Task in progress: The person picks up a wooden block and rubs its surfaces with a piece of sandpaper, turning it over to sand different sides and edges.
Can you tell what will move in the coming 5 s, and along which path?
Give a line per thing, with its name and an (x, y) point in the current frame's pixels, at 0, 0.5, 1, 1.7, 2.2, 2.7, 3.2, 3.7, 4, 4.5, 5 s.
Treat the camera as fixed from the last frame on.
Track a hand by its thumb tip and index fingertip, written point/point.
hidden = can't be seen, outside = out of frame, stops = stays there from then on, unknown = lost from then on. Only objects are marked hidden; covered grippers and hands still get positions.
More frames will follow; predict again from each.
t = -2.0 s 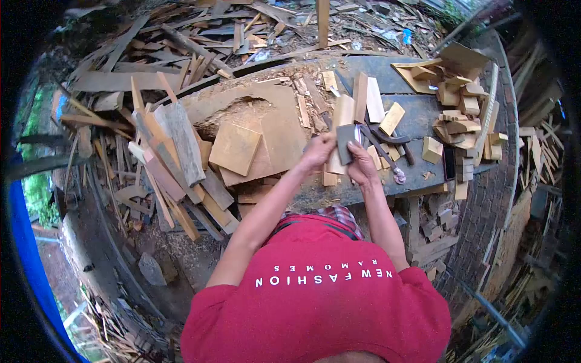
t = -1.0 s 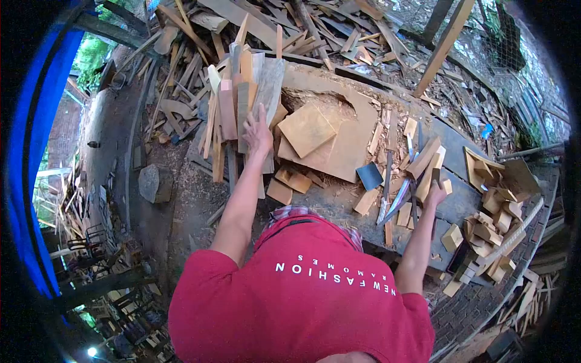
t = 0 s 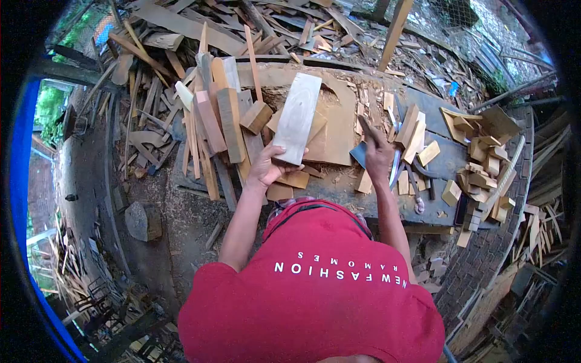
dark grey sandpaper piece: (367, 130) (301, 131) (313, 92) (313, 92) (297, 127) (308, 85) (297, 108) (301, 104) (302, 119) (309, 109) (313, 96)
left hand: (283, 148)/(293, 136) (293, 147)/(294, 133) (294, 148)/(293, 133) stops
right hand: (368, 137)/(367, 127) (316, 147)/(308, 131) (321, 100)/(317, 95) (317, 98)/(313, 94) (314, 141)/(302, 126) (315, 89)/(312, 88) (313, 120)/(303, 108) (318, 117)/(303, 103) (321, 130)/(305, 116) (326, 120)/(313, 108) (329, 105)/(314, 94)

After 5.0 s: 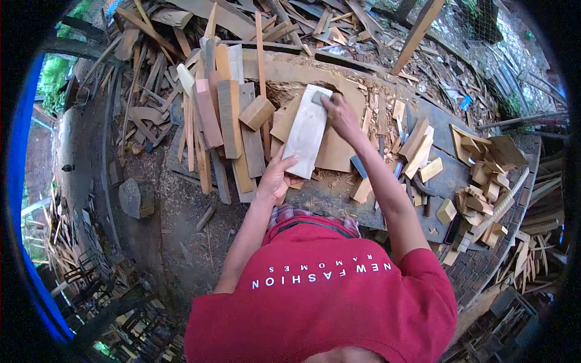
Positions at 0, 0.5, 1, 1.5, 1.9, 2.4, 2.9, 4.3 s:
dark grey sandpaper piece: (320, 99) (310, 129) (313, 88) (299, 141) (310, 88) (298, 134) (313, 85) (310, 148)
right hand: (336, 111)/(321, 98) (329, 145)/(313, 129) (324, 96)/(315, 90) (316, 156)/(305, 138) (314, 94)/(311, 90) (313, 149)/(302, 133) (322, 93)/(313, 85) (330, 165)/(314, 147)

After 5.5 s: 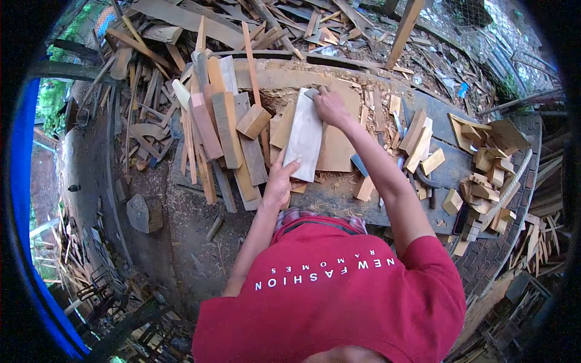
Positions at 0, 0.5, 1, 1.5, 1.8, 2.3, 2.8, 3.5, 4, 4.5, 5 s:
dark grey sandpaper piece: (311, 93) (297, 132) (308, 97) (311, 113) (312, 113) (308, 126) (299, 158) (308, 153) (308, 137) (310, 125) (303, 157)
left hand: (299, 161)/(294, 147) (297, 161)/(293, 146) (295, 161)/(293, 147) (297, 163)/(298, 151) (297, 161)/(297, 149) (306, 167)/(302, 146) (290, 139)/(314, 139) (295, 137)/(316, 136) stops
right hand: (320, 104)/(319, 100) (311, 144)/(302, 133) (315, 103)/(312, 100) (323, 124)/(315, 115) (316, 122)/(312, 119) (318, 138)/(309, 125) (315, 175)/(304, 162) (325, 172)/(315, 153) (322, 155)/(314, 140) (320, 142)/(314, 127) (318, 176)/(306, 157)

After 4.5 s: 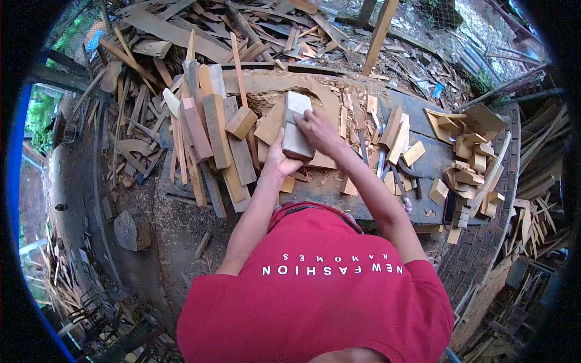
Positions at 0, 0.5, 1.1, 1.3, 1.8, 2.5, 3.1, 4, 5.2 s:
grey-white weathered wooden block: (298, 125) (299, 124) (300, 125) (300, 126) (301, 124) (302, 127) (302, 127) (300, 126) (286, 121)
dark grey sandpaper piece: (295, 117) (290, 143) (293, 144) (297, 115) (295, 142) (304, 150) (307, 161) (305, 133) (291, 113)
left hand: (282, 128)/(299, 124) (281, 128)/(299, 127) (283, 130)/(301, 128) (284, 130)/(300, 127) (285, 132)/(303, 130) (283, 131)/(303, 130) (282, 132)/(305, 131) (280, 134)/(299, 128) (269, 132)/(291, 129)
right hand: (305, 132)/(299, 118) (306, 161)/(293, 142) (309, 158)/(298, 143) (307, 126)/(301, 116) (310, 158)/(298, 142) (320, 162)/(307, 147) (322, 178)/(310, 161) (318, 145)/(309, 132) (307, 124)/(294, 113)

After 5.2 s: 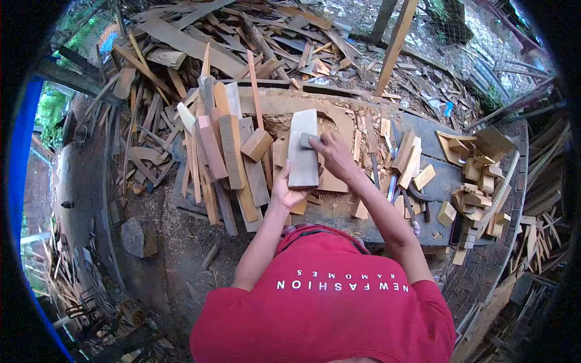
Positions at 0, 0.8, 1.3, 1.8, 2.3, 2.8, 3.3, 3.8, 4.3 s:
dark grey sandpaper piece: (309, 141) (302, 145) (291, 164) (306, 117) (311, 120) (296, 146) (320, 102) (297, 147) (322, 108)
right hand: (323, 153)/(311, 141) (321, 159)/(306, 143) (312, 175)/(295, 161) (319, 128)/(309, 120) (327, 133)/(314, 121) (316, 160)/(300, 145) (331, 111)/(322, 102) (320, 160)/(301, 146) (330, 117)/(320, 105)

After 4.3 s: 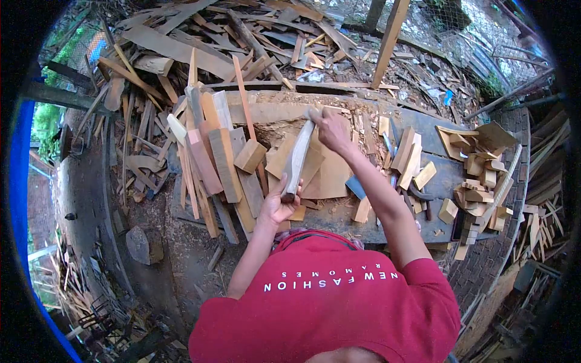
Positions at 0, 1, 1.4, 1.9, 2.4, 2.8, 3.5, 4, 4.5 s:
dark grey sandpaper piece: (315, 115) (311, 115) (290, 170) (292, 151) (289, 167) (287, 177) (284, 166) (287, 123) (286, 162)
left hand: (280, 175)/(298, 179) (282, 173)/(297, 173) (280, 174)/(292, 172) (282, 173)/(298, 176) (270, 158)/(298, 161) (270, 165)/(292, 162) (268, 164)/(288, 160) (275, 162)/(293, 159) (275, 161)/(293, 158)
right hand: (324, 124)/(313, 112) (319, 124)/(308, 115) (312, 180)/(292, 170) (309, 163)/(293, 150) (297, 187)/(292, 167) (302, 193)/(290, 177) (300, 174)/(283, 167) (300, 132)/(286, 123) (306, 172)/(286, 160)

